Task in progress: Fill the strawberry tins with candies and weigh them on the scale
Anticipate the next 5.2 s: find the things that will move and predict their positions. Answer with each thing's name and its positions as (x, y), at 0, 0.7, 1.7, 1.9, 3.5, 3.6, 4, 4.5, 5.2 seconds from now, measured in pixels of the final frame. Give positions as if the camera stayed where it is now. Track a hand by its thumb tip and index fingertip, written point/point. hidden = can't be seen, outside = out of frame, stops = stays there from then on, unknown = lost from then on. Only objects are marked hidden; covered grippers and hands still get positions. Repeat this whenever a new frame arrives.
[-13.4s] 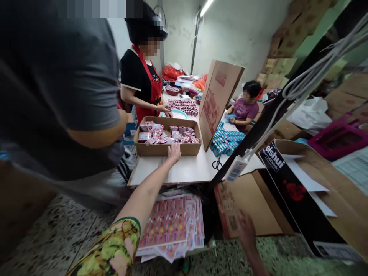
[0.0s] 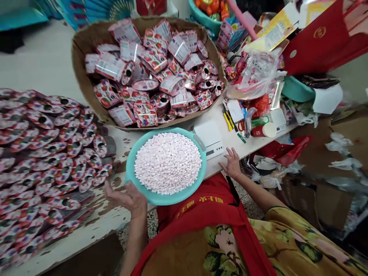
strawberry-print oval tin: hidden hidden hidden hidden (218, 50) (217, 68) (212, 138) (197, 171) (183, 163)
handful of pale pink candies: hidden hidden hidden hidden hidden hidden hidden (167, 170) (176, 168)
right hand: (219, 162)/(223, 158) (212, 164)/(214, 157) (218, 160)/(224, 152) (219, 161)/(225, 155) (217, 65)/(220, 48) unknown

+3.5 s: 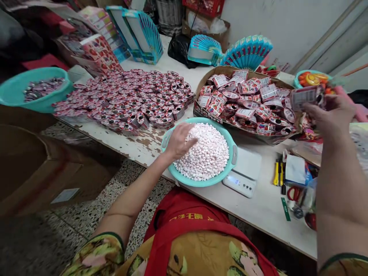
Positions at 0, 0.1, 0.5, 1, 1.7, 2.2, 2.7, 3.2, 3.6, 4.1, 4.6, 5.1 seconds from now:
strawberry-print oval tin: (306, 98) (297, 108) (253, 151) (220, 157) (214, 144) (214, 142) (216, 142) (231, 147) (226, 149) (210, 144) (214, 141) (213, 141)
handful of pale pink candies: hidden hidden hidden (200, 136) (209, 137) (210, 135) hidden hidden hidden hidden hidden hidden
left hand: (196, 138)/(194, 124) (213, 150)/(212, 133) (215, 146)/(210, 145) (206, 118)/(206, 129) (219, 109)/(214, 120) (222, 110)/(216, 114) (224, 106)/(222, 110) (210, 138)/(206, 136) (204, 119)/(198, 130) (212, 107)/(205, 122) (222, 107)/(213, 116) (221, 105)/(218, 115)

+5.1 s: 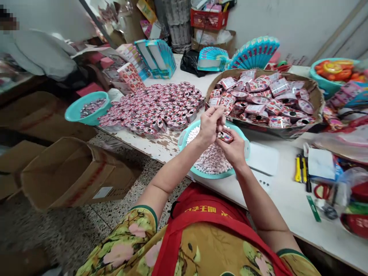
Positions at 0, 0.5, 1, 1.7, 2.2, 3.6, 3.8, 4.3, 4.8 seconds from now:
strawberry-print oval tin: (224, 136) (274, 153) (269, 157) (269, 157) (269, 157) (233, 141) (233, 138) (273, 154) (267, 157)
left hand: (228, 102)/(227, 112) (220, 133)/(220, 132) (214, 136)/(214, 137) (213, 139)/(213, 141) (219, 139)/(219, 140) (226, 129)/(230, 129) (224, 127)/(225, 127) (226, 134)/(226, 134) (234, 135)/(233, 136)
right hand: (213, 137)/(219, 129) (268, 155)/(275, 147) (283, 170)/(289, 165) (280, 200)/(280, 199) (267, 168)/(284, 163) (228, 134)/(234, 136) (230, 139)/(235, 134) (268, 157)/(277, 152) (289, 167)/(295, 165)

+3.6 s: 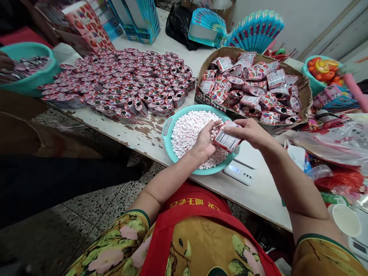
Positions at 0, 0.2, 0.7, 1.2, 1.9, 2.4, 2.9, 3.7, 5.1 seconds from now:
strawberry-print oval tin: (228, 137) (227, 133) (260, 149) (254, 151) (254, 151) (254, 151) (232, 135) (226, 133) (254, 152)
left hand: (220, 120)/(223, 121) (217, 117)/(219, 118) (218, 126)/(218, 125) (228, 129)/(226, 129) (230, 136)/(230, 136) (239, 136)/(239, 136) (216, 109)/(228, 115) (213, 113)/(213, 112) (213, 129)/(212, 126)
right hand: (224, 128)/(228, 130) (225, 134)/(229, 128) (255, 152)/(264, 147) (272, 162)/(276, 159) (273, 176)/(274, 175) (250, 158)/(260, 153) (232, 132)/(233, 132) (226, 139)/(227, 128) (260, 193)/(264, 191)

